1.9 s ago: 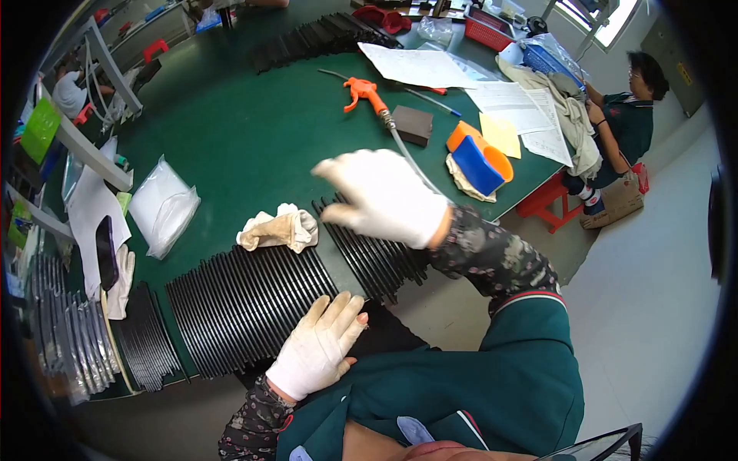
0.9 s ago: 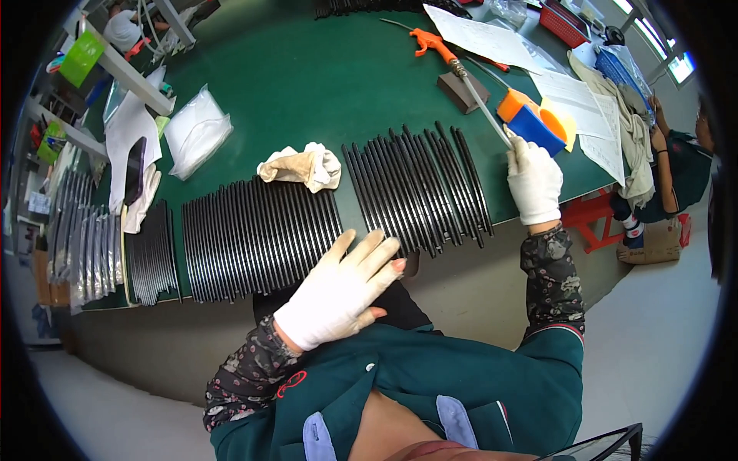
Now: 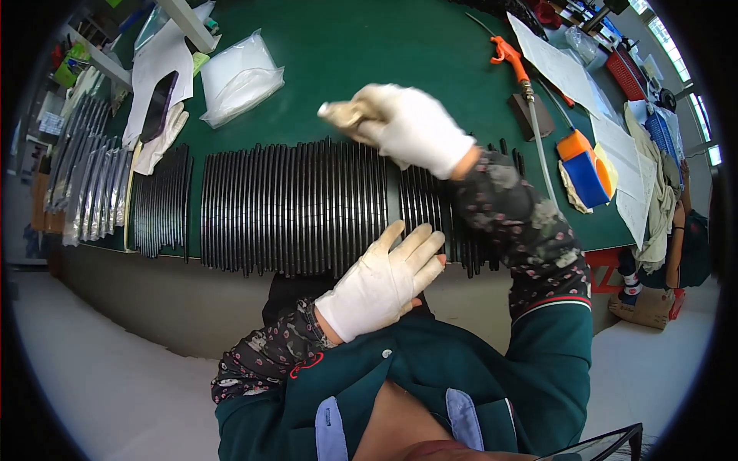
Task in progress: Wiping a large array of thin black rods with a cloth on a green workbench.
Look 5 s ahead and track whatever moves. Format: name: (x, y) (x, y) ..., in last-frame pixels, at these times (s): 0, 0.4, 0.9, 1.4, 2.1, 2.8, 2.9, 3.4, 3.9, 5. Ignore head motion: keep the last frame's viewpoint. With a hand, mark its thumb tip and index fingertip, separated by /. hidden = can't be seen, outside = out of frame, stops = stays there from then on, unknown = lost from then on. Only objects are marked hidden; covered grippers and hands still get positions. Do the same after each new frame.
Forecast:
stained white cloth: (348, 115) (390, 201) (370, 128) (363, 239) (466, 85) (399, 121) (393, 208) (387, 169) (417, 131) (353, 254)
left hand: (412, 305)/(444, 261) (407, 317)/(446, 274) (397, 318)/(436, 274) (388, 318)/(428, 276) (455, 295)/(486, 243) (425, 315)/(463, 273) (425, 318)/(464, 276) (424, 321)/(465, 279) (461, 291)/(482, 246) (424, 303)/(437, 269)
right hand: (359, 123)/(360, 110) (402, 198)/(389, 196) (378, 134)/(373, 129) (382, 233)/(365, 233) (469, 89)/(468, 67) (411, 134)/(404, 121) (411, 208)/(396, 197) (403, 171)/(394, 162) (423, 137)/(419, 124) (367, 258)/(357, 256)

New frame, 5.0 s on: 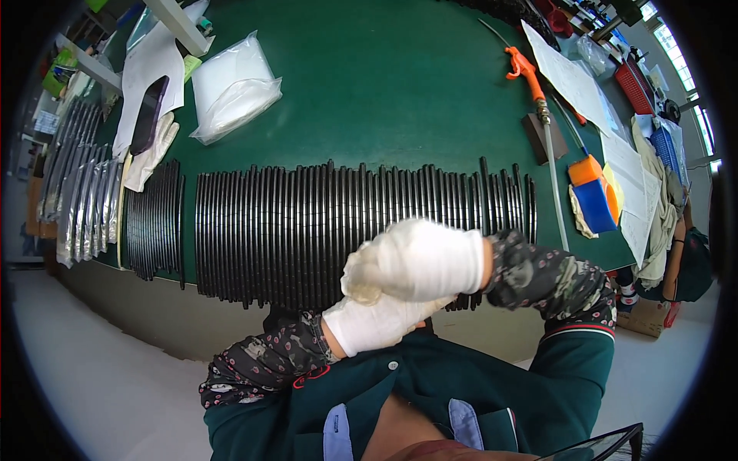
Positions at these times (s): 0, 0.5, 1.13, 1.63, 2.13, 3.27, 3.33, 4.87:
stained white cloth: (362, 280) (366, 152) (573, 203) (522, 246) (520, 250) (514, 302) (529, 241) (500, 242)
row of thin black rods: (355, 225) (363, 232) (388, 220) (390, 242) (388, 251) (391, 259) stops
left hand: (432, 331)/(447, 296) (422, 325)/(459, 287) (500, 305)/(536, 269) (465, 185)/(485, 133) (484, 185)/(509, 143) (501, 211)/(525, 197) (505, 211)/(529, 197) (505, 208)/(532, 194)
right hand: (377, 287)/(367, 283) (373, 158)/(371, 152) (580, 198)/(583, 177) (528, 241)/(527, 225) (527, 244)/(523, 226) (523, 296)/(518, 293) (529, 265)/(525, 259) (492, 272)/(489, 266)

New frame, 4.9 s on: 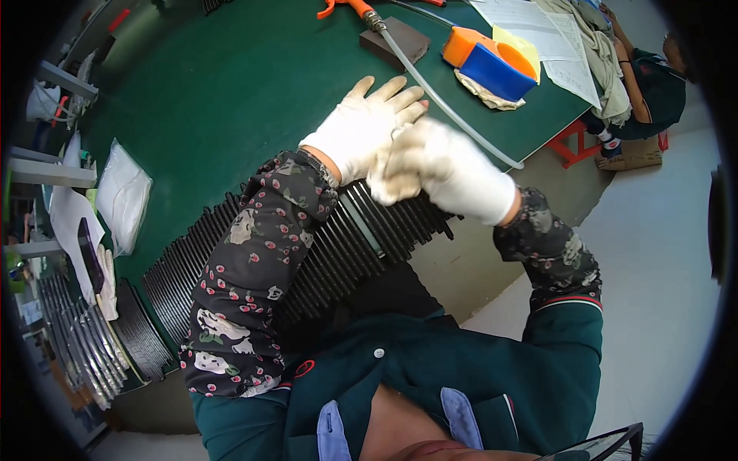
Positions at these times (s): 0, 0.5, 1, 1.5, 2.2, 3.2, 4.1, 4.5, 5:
stained white cloth: (391, 179) (447, 229) (476, 277) (443, 189) (471, 246) (461, 205) (415, 250) (376, 293) (385, 306)
orange air blow gun with hose: (352, 5) (352, 5) (352, 5) (352, 5) (352, 5) (336, 2) (323, 11) stops
left hand: (396, 135)/(417, 104) (402, 135)/(422, 102) (399, 132)/(419, 100) (403, 136)/(417, 103) (415, 131)/(429, 96) (384, 137)/(408, 97) (346, 151)/(371, 115) (344, 151)/(365, 113) (329, 163)/(349, 122)
right hand: (403, 213)/(394, 210) (460, 235)/(448, 239) (480, 284)/(466, 280) (465, 191)/(445, 183) (482, 246)/(469, 231) (490, 223)/(469, 205) (453, 266)/(422, 269) (403, 284)/(368, 290) (407, 295)/(372, 312)

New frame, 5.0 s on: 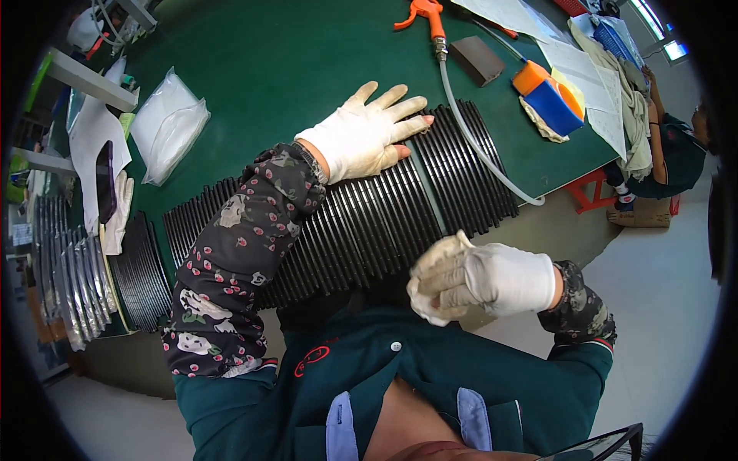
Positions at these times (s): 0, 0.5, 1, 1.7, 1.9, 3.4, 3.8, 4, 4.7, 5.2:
stained white cloth: (432, 288) (408, 254) (385, 204) (386, 281) (345, 217) (425, 204) (462, 215) (466, 217) (457, 205) (441, 197)
row of thin black rods: (340, 225) (334, 228) (341, 229) (339, 227) (332, 228) (323, 211) stops
left hand: (397, 149)/(425, 117) (405, 144)/(431, 111) (409, 144)/(433, 111) (358, 152)/(384, 115) (362, 146)/(388, 112) (339, 320)/(343, 314) (340, 259)/(334, 247) (331, 249)/(335, 232) (280, 198)/(261, 182) (289, 166)/(294, 118)
right hand: (452, 283)/(423, 291) (445, 254)/(414, 248) (429, 233)/(392, 224) (416, 302)/(378, 301) (389, 238)/(351, 234) (461, 229)/(434, 207) (492, 245)/(474, 220) (495, 249)/(476, 221) (484, 235)/(468, 209) (473, 223)/(452, 201)

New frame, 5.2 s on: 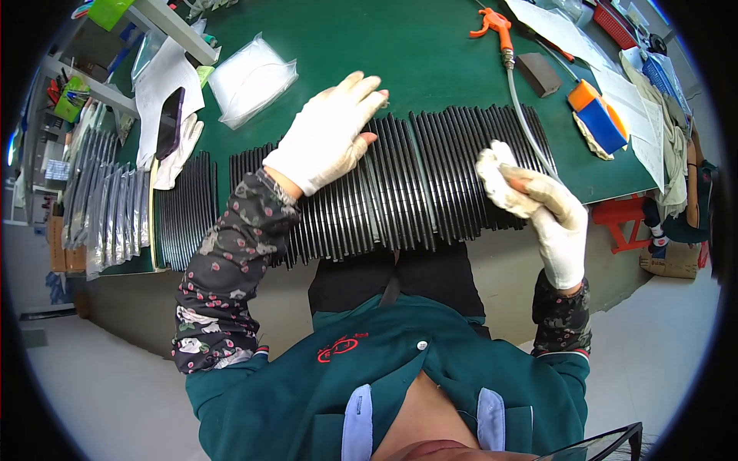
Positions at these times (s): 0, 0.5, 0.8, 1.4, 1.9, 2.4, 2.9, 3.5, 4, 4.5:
stained white cloth: (503, 180) (387, 283) (379, 293) (401, 167) (360, 181) (279, 215) (275, 245) (242, 214) (259, 275) (272, 283)
row of thin black rods: (386, 184) (382, 189) (389, 190) (358, 194) (365, 197) (363, 185) (363, 187) (343, 189) (366, 188) (357, 181)
left hand: (364, 136)/(377, 93) (383, 145)/(397, 106) (393, 141)/(407, 104) (380, 119)/(384, 62) (311, 170)/(328, 129) (322, 163)/(338, 125) (325, 162)/(338, 124) (287, 176)/(299, 135) (288, 172)/(302, 135) (276, 173)/(289, 135)
right hand: (527, 210)/(513, 182) (413, 276)/(394, 275) (398, 290)/(372, 296) (447, 189)/(420, 172) (373, 191)/(365, 170) (306, 240)/(288, 228) (305, 269)/(270, 261) (280, 209)/(242, 207) (268, 267)/(244, 265) (310, 279)/(269, 279)

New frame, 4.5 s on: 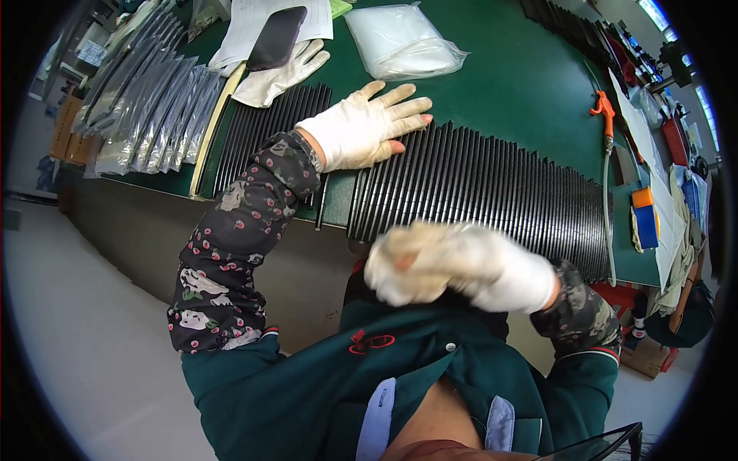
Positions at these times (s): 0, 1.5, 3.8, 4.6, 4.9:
stained white cloth: (399, 269) (344, 187) (351, 225) (338, 132) (470, 77)
left hand: (394, 146)/(427, 117) (384, 268)/(407, 254) (388, 282)/(408, 258) (389, 277)/(410, 255) (402, 290)/(425, 255)
right hand: (441, 277)/(407, 265) (366, 214)/(330, 173) (386, 228)/(358, 191) (362, 142)/(348, 127) (496, 70)/(477, 65)

